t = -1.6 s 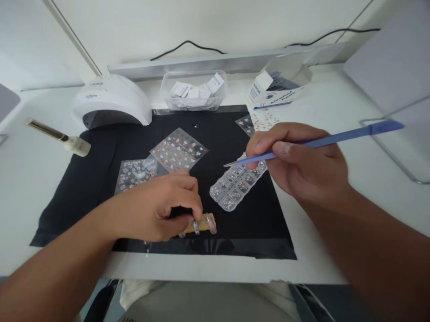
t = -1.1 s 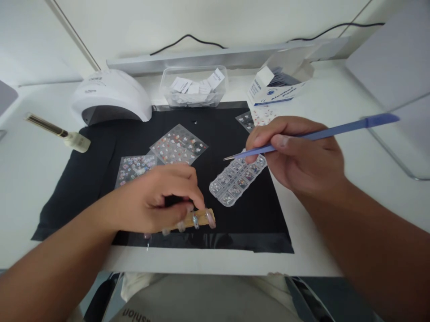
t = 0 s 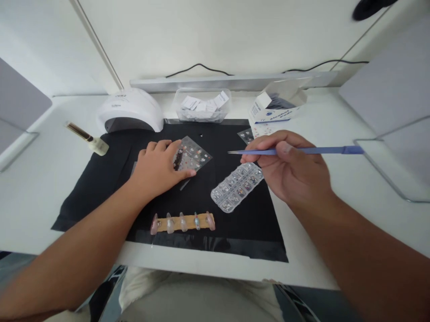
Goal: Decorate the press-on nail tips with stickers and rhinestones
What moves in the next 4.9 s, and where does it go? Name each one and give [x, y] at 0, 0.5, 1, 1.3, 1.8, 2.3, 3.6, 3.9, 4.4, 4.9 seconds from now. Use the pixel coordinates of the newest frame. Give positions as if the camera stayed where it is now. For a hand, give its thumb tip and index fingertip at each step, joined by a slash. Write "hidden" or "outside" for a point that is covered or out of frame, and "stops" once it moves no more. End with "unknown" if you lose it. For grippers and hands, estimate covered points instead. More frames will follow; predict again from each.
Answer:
blue tweezers: [296, 151] [301, 156] [254, 168] [265, 162] [298, 141] [283, 139] [306, 163] hidden [211, 209] [206, 213]
sticker sheet with orange and white designs: [188, 156] [191, 155] [198, 158] [204, 152] [227, 147] [226, 147] [216, 145] stops
sticker sheet with purple and blue designs: [150, 175] [150, 175] [150, 175] [150, 175] [150, 175] [150, 175] [141, 168] [135, 165] [167, 185] [166, 197]
left hand: [189, 169]/[181, 144] [191, 169]/[185, 143] [193, 170]/[197, 145] [198, 170]/[200, 141] [160, 137]/[161, 123] [147, 147]/[152, 134] [136, 159]/[146, 140] [123, 149]/[119, 133] [155, 186]/[156, 171] [160, 199]/[160, 177]
right hand: [277, 140]/[260, 148] [275, 144]/[257, 154] [231, 160]/[219, 169] [242, 153]/[228, 161] [269, 132]/[256, 140] [254, 130]/[245, 137] [266, 146]/[246, 148] [222, 202]/[178, 198] [199, 211]/[167, 200] [200, 217]/[168, 204]

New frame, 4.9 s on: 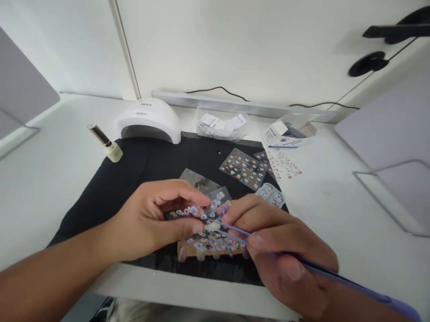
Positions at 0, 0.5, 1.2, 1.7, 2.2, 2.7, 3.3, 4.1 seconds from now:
blue tweezers: [306, 265] [306, 262] [304, 260] [296, 256] [302, 262] [301, 261] [307, 262] [303, 229]
left hand: [203, 227]/[214, 205] [197, 219]/[216, 211] [198, 214]/[208, 203] [198, 219]/[207, 214] [199, 224]/[207, 222] [198, 227]/[206, 225] [193, 213]/[203, 208] [201, 225]/[214, 201]
right hand: [283, 264]/[246, 246] [293, 269]/[254, 249] [281, 256]/[246, 246] [273, 255]/[242, 244] [273, 260]/[241, 254] [271, 258]/[241, 255] [284, 267]/[245, 255] [273, 214]/[250, 217]

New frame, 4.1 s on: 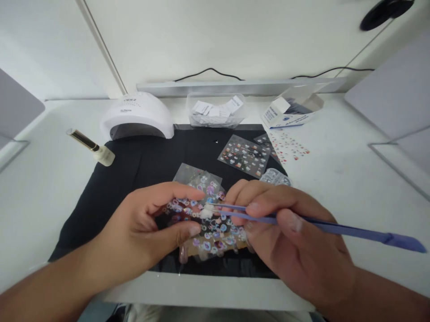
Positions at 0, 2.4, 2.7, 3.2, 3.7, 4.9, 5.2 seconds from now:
blue tweezers: [316, 226] hidden [351, 257] [356, 272] [345, 273] [317, 253] [311, 258]
sticker sheet with purple and blue designs: [207, 220] [204, 201] [213, 225] [213, 232] [208, 235] [175, 177] [173, 177]
tiny pink nail sticker: hidden hidden hidden hidden hidden [198, 224] [193, 235]
left hand: [198, 225]/[208, 198] [201, 193]/[205, 179] [201, 206]/[205, 197] [198, 215]/[210, 214] [197, 216]/[209, 218] [172, 174]/[168, 165] [171, 176]/[168, 167]

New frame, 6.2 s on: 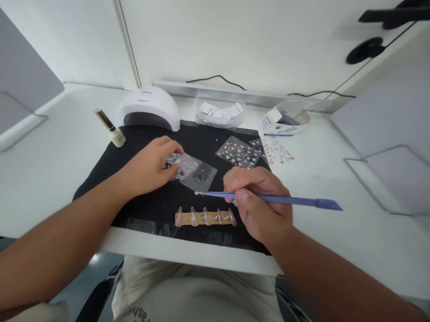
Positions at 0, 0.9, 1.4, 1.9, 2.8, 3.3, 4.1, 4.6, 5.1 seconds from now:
blue tweezers: [269, 199] [275, 211] [253, 214] [254, 216] [249, 220] [245, 228] [225, 228] stops
tiny pink nail sticker: [196, 192] [193, 204] [185, 211] [185, 212] [179, 213] [176, 216] stops
left hand: [178, 163]/[183, 156] [172, 191]/[178, 193] [171, 223]/[173, 212] [172, 223]/[172, 211] [177, 217]/[170, 215] [170, 226]/[167, 215] [178, 223]/[180, 210] [177, 217]/[179, 211] [178, 217]/[179, 211]
right hand: [235, 187]/[231, 188] [235, 200]/[238, 201] [220, 210]/[216, 210] [219, 211]/[217, 213] [214, 212]/[208, 218] [211, 217]/[205, 225] [210, 223]/[198, 223] [209, 225]/[196, 224] [209, 225]/[196, 226]

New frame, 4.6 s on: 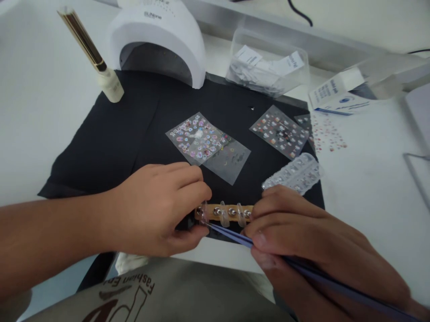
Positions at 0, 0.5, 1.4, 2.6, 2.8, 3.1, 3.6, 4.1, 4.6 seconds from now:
blue tweezers: [312, 275] [308, 271] [306, 271] [303, 276] [304, 276] [303, 274] [304, 271] [311, 277] [317, 280]
right hand: [259, 243]/[252, 252] [259, 244]/[252, 256] [255, 245]/[251, 261] [252, 239]/[246, 252] [254, 244]/[247, 259] [253, 242]/[247, 255] [255, 243]/[250, 257] [261, 245]/[252, 261] [261, 243]/[256, 261]

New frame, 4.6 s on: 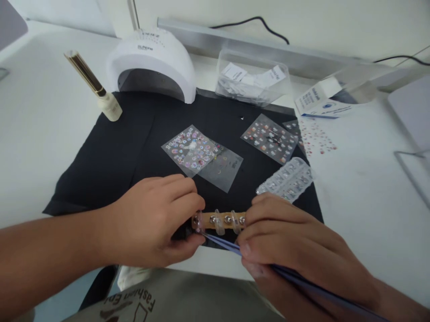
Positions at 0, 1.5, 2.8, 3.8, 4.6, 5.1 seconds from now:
blue tweezers: [299, 280] [364, 170] [348, 167] hidden hidden hidden
sticker sheet with purple and blue designs: [191, 149] [195, 151] [201, 154] [242, 175] [239, 185] [240, 184]
left hand: [197, 224]/[199, 214] [175, 153]/[175, 146] [193, 148]/[201, 120] [216, 172]/[248, 147] [220, 181]/[248, 162] [219, 180]/[245, 144]
right hand: [250, 248]/[244, 266] [344, 153]/[323, 161] [333, 153]/[316, 159] unknown

